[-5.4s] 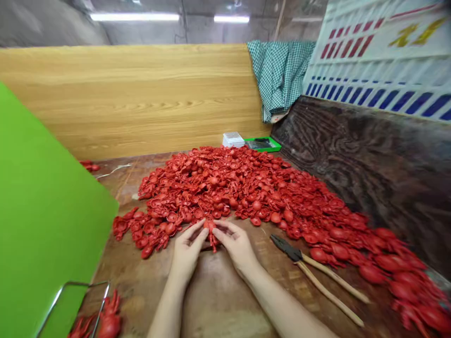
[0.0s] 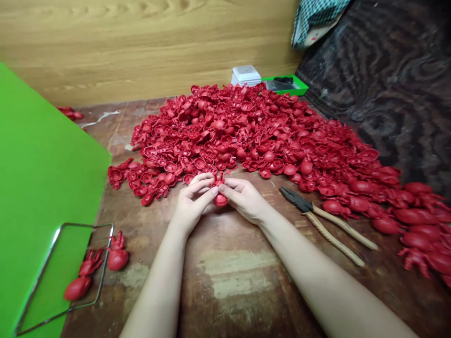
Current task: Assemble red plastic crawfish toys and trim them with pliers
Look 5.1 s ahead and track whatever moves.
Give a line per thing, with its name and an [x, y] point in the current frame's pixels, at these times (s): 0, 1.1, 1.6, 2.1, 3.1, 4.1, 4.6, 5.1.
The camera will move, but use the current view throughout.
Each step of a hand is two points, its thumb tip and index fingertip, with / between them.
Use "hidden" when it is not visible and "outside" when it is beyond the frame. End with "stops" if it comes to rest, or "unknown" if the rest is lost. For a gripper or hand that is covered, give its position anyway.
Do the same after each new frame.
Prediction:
red plastic toy figure: [220, 192] [216, 185] [199, 181] [207, 184] [219, 188] [219, 190] [215, 180] [218, 184]
left hand: [220, 189]/[219, 184] [214, 179]/[207, 172] [194, 169]/[193, 173] [204, 174]/[201, 173] [232, 189]/[229, 181] [232, 186]/[230, 189] [226, 189]/[214, 174] [221, 185]/[216, 174]
right hand: [217, 188]/[208, 190] [259, 161]/[211, 184] [209, 228]/[231, 220] [224, 195]/[232, 213] [216, 195]/[211, 191] [215, 191]/[212, 189] [234, 176]/[236, 157] [218, 192]/[220, 177]

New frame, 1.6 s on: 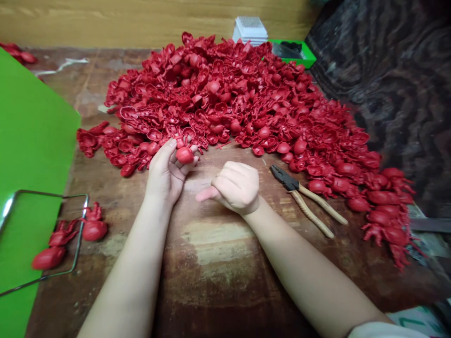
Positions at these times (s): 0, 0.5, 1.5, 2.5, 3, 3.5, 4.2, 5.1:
red plastic toy figure: [184, 152] [193, 155] [206, 160] [205, 163] [202, 152] [205, 156] [201, 165] [213, 174]
left hand: [178, 137]/[177, 143] [190, 143]/[186, 143] [220, 161]/[217, 155] [220, 158]/[218, 163] [213, 162]/[201, 146] [208, 158]/[203, 146] [220, 174]/[214, 150] [209, 159]/[208, 142]
right hand: [192, 201]/[216, 195] [211, 168]/[217, 188] [202, 166]/[196, 164] [200, 163]/[197, 162] [223, 148]/[227, 128] [204, 164]/[207, 149] [196, 170]/[191, 158] [207, 157]/[204, 138]

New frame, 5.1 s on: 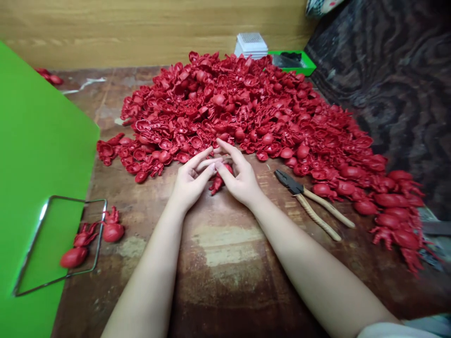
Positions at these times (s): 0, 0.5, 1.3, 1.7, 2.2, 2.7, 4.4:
red plastic toy figure: [221, 178] [229, 177] [214, 159] [216, 165] [213, 162] [228, 173] [239, 171]
left hand: [217, 165]/[215, 149] [238, 185]/[232, 171] [214, 159]/[210, 151] [216, 163]/[214, 156] [220, 167]/[213, 154] [234, 183]/[229, 172] [242, 181]/[240, 167]
right hand: [216, 163]/[212, 145] [258, 133]/[240, 144] [209, 165]/[209, 156] [214, 164]/[214, 163] [210, 169]/[213, 157] [243, 150]/[220, 178] [269, 140]/[240, 158]

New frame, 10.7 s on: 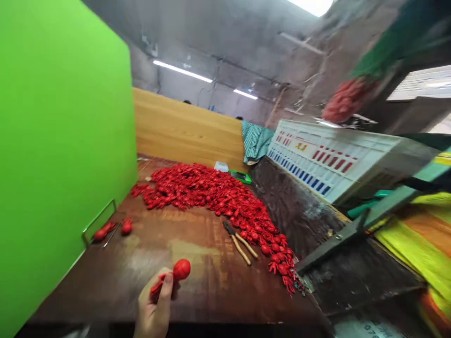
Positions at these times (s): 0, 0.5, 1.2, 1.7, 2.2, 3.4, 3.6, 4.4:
red plastic toy figure: [173, 275] outside hidden hidden hidden hidden hidden hidden
left hand: [170, 272]/[174, 288] outside [197, 203]/[195, 195] [193, 195]/[193, 195] [184, 189]/[188, 194] [198, 200]/[197, 193] [199, 201]/[197, 197] [200, 199]/[199, 198]

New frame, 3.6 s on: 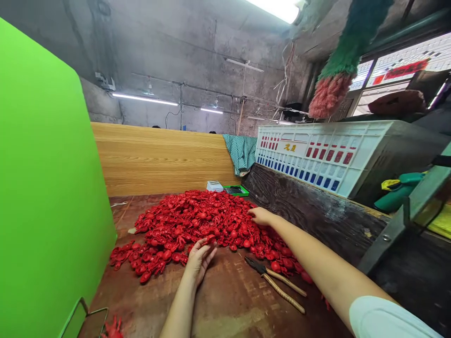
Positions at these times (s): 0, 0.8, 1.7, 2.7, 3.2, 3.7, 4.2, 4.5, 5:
red plastic toy half with legs: [210, 239] [210, 240] [212, 244] [227, 240] [222, 244] [223, 245] [226, 245] stops
red plastic toy half shell: hidden hidden [243, 224] [230, 239] [234, 238] [235, 239] [233, 239] [232, 239] [230, 241]
left hand: [211, 245]/[206, 239] [210, 242]/[209, 240] [213, 238]/[210, 236] [226, 241]/[222, 240] [222, 239]/[218, 237] [222, 242]/[221, 238] [227, 242]/[223, 235] [227, 242]/[223, 235] [230, 244]/[224, 237]
right hand: [247, 220]/[246, 216] [247, 223]/[246, 218] [237, 224]/[238, 221] [228, 239]/[225, 235] [237, 233]/[231, 234] [237, 233]/[231, 237] [236, 234]/[231, 233] [235, 235]/[230, 234] [231, 239]/[229, 236]

